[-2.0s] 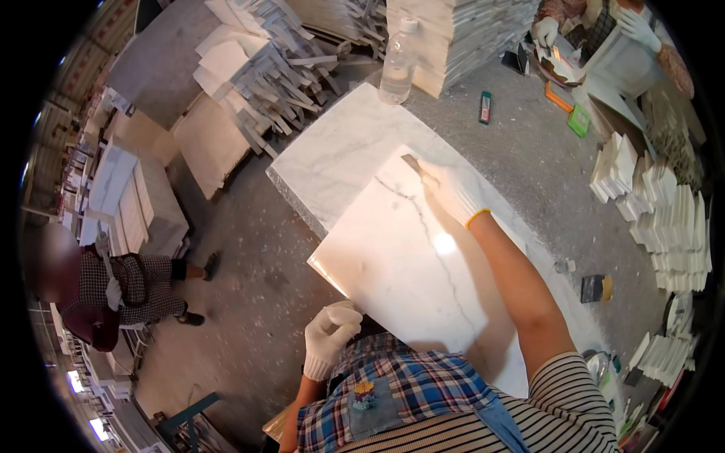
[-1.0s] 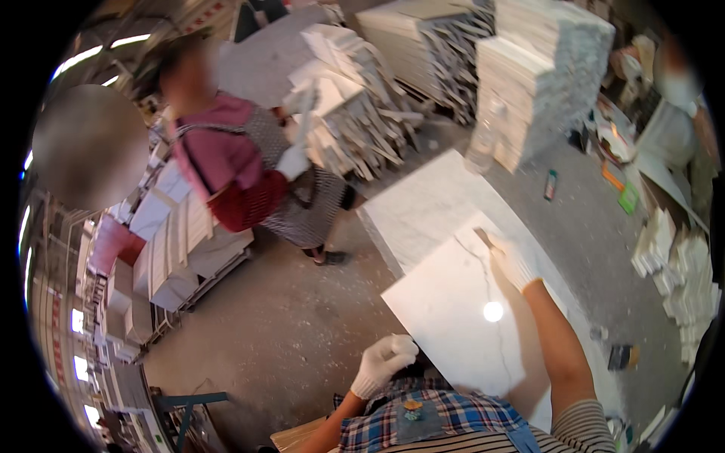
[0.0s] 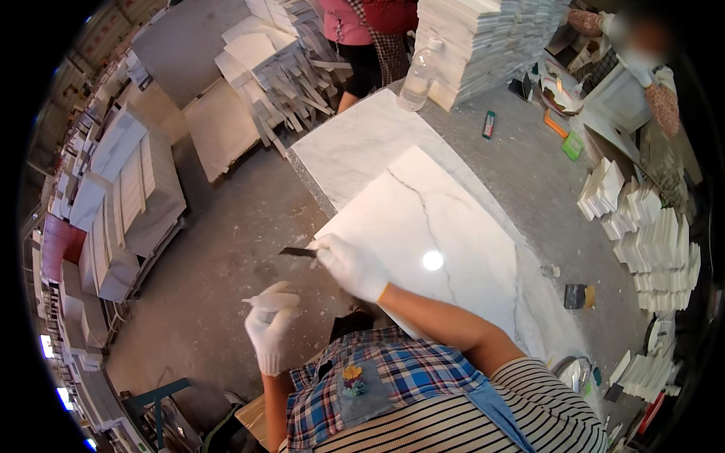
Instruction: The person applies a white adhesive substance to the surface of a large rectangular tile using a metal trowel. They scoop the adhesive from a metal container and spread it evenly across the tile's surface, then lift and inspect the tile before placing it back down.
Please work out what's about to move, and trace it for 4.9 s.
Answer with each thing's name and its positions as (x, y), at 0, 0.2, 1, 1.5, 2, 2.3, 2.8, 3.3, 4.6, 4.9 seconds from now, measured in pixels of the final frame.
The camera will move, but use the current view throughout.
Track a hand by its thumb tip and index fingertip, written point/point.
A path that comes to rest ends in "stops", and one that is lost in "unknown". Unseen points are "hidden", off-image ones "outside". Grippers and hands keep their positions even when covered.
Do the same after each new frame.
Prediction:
flat metal scraper blade: (301, 253) (300, 251) (338, 327) (362, 326) (390, 343) (444, 368) (452, 379) (489, 418) (515, 421) (524, 413)
small white glue squeeze bottle: (273, 301) (254, 307) (281, 312) (306, 285) (375, 260) (434, 280) (460, 317) (547, 337) (579, 355) (578, 358)
left hand: (291, 307)/(288, 289) (274, 310)/(269, 291) (295, 319)/(296, 310) (318, 292)/(321, 282) (380, 273)/(383, 263) (435, 295)/(438, 282) (459, 325)/(462, 309) (546, 346)/(544, 338) (576, 366)/(575, 352) (582, 359)/(575, 345)
right hand: (319, 251)/(316, 249) (321, 258)/(318, 257) (359, 334)/(355, 332) (382, 334)/(376, 333) (400, 358)/(396, 353) (444, 386)/(444, 378) (463, 391)/(454, 386) (491, 427)/(490, 421) (513, 433)/(513, 427) (519, 425)/(516, 419)

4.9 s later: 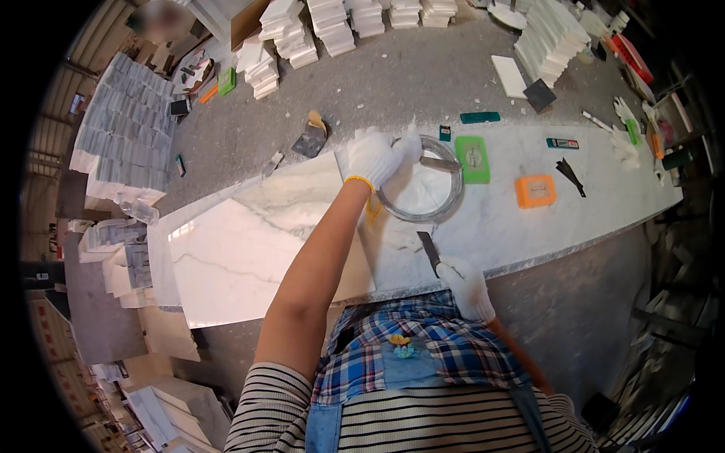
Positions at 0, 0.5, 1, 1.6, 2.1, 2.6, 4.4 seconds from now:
flat metal scraper blade: (431, 251) (428, 222) (418, 252) (438, 269) (441, 275) stops
flat metal scraper blade: hidden hidden hidden (448, 240) (435, 286) (441, 284) (447, 278)
left hand: (404, 144)/(389, 147) (420, 244)/(417, 246) (414, 272)/(413, 286) (430, 284)/(429, 296) (430, 291)/(428, 300) (429, 294)/(423, 303) (427, 285)/(423, 299)
right hand: (440, 268)/(436, 262) (428, 254)/(423, 231) (430, 194)/(435, 182) (453, 255)/(458, 245) (439, 298)/(445, 299) (445, 298)/(450, 296) (460, 286)/(462, 287)

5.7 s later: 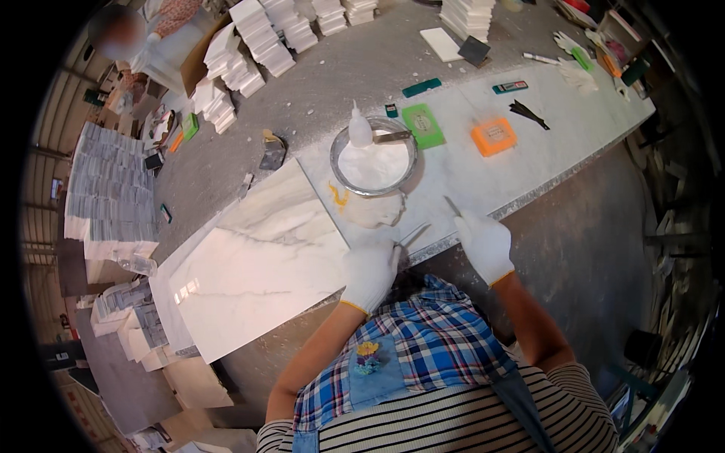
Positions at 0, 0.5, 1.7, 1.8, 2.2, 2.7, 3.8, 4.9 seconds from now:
flat metal scraper blade: (416, 237) (363, 233) (338, 261) (338, 252) (332, 258) (340, 254) (340, 255) (372, 216)
flat metal scraper blade: (453, 207) (447, 185) stops
white glove rag with yellow cuff: (372, 208) (372, 208) (335, 232) (333, 260) (337, 209) (336, 242) (342, 242) (394, 214)
left hand: (396, 249)/(388, 249) (365, 253)/(375, 262) (345, 277)/(356, 281) (345, 277)/(356, 281) (335, 283)/(337, 285) (351, 275)/(342, 276) (350, 283)/(345, 286) (388, 294)/(365, 260)
right hand: (460, 220)/(465, 219) (403, 215)/(398, 198) (344, 251)/(332, 248) (346, 266)/(334, 262) (344, 220)/(332, 212) (340, 251)/(338, 246) (348, 240)/(346, 238) (381, 223)/(378, 236)

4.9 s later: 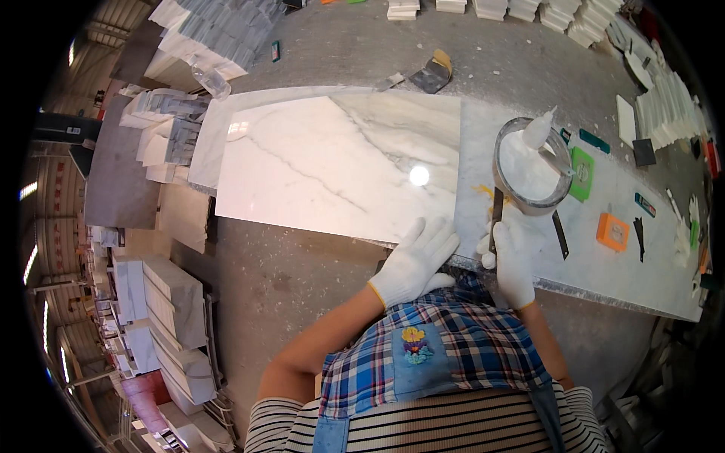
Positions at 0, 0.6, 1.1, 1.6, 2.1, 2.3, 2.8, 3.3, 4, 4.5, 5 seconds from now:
flat metal scraper blade: (497, 211) (486, 208) (467, 209) (471, 169) (451, 172) (439, 163) (372, 157) (331, 160) (377, 179) (371, 181) (302, 198)
left hand: (451, 282)/(457, 239) (380, 226)/(357, 187) (277, 215)/(251, 205) (444, 211)/(438, 171) (263, 174)/(240, 165) (214, 209)/(198, 213) (358, 204)/(341, 165) (227, 187)/(210, 188) (224, 213)/(238, 227) (221, 201)/(233, 215) (233, 208)/(234, 211)
right hand: (500, 224)/(487, 230) (485, 228)/(475, 230) (466, 230)/(457, 231) (463, 194)/(454, 195) (446, 194)/(439, 193) (435, 186)/(428, 187) (372, 174)/(372, 180) (335, 177)/(334, 186) (377, 191)/(378, 196) (375, 193)/(376, 192) (302, 208)/(308, 204)

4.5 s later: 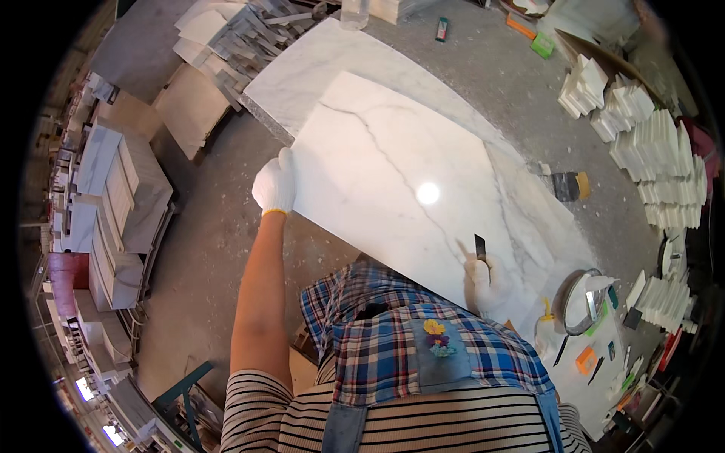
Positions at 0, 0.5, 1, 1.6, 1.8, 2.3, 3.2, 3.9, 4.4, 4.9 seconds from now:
white veined marble tile: (428, 190) (434, 188) (449, 197) (447, 197) (449, 196) (451, 195) (447, 196) (448, 199) (446, 199) (440, 203)
flat metal scraper blade: (480, 248) (410, 224) (374, 238) (343, 219) (342, 217) (334, 210) (336, 209) (337, 199) (334, 194) (320, 192)
left hand: (285, 149)/(284, 168) (296, 167)/(290, 166) (289, 178)/(283, 157) (291, 180)/(289, 190) stops
right hand: (480, 263)/(477, 259) (410, 238)/(411, 232) (364, 253)/(373, 246) (333, 237)/(353, 221) (333, 234)/(352, 218) (329, 228)/(347, 210) (330, 227)/(345, 207) (328, 215)/(348, 195) (328, 211)/(342, 191) (320, 208)/(332, 190)

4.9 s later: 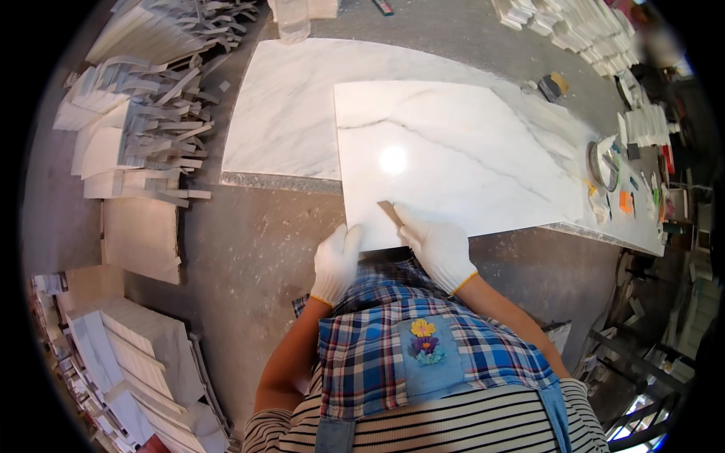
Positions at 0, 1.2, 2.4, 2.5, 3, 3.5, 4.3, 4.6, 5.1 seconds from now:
flat metal scraper blade: (391, 214) (419, 197) (397, 193) (394, 191) (388, 199) (383, 201) (423, 185) (421, 190) (416, 200)
right hand: (405, 228)/(400, 205) (431, 212)/(426, 190) (416, 204)/(408, 191) (413, 202)/(404, 189) (411, 205)/(399, 191) (408, 206)/(396, 194) (431, 197)/(435, 188) (430, 203)/(426, 187) (432, 205)/(435, 203)

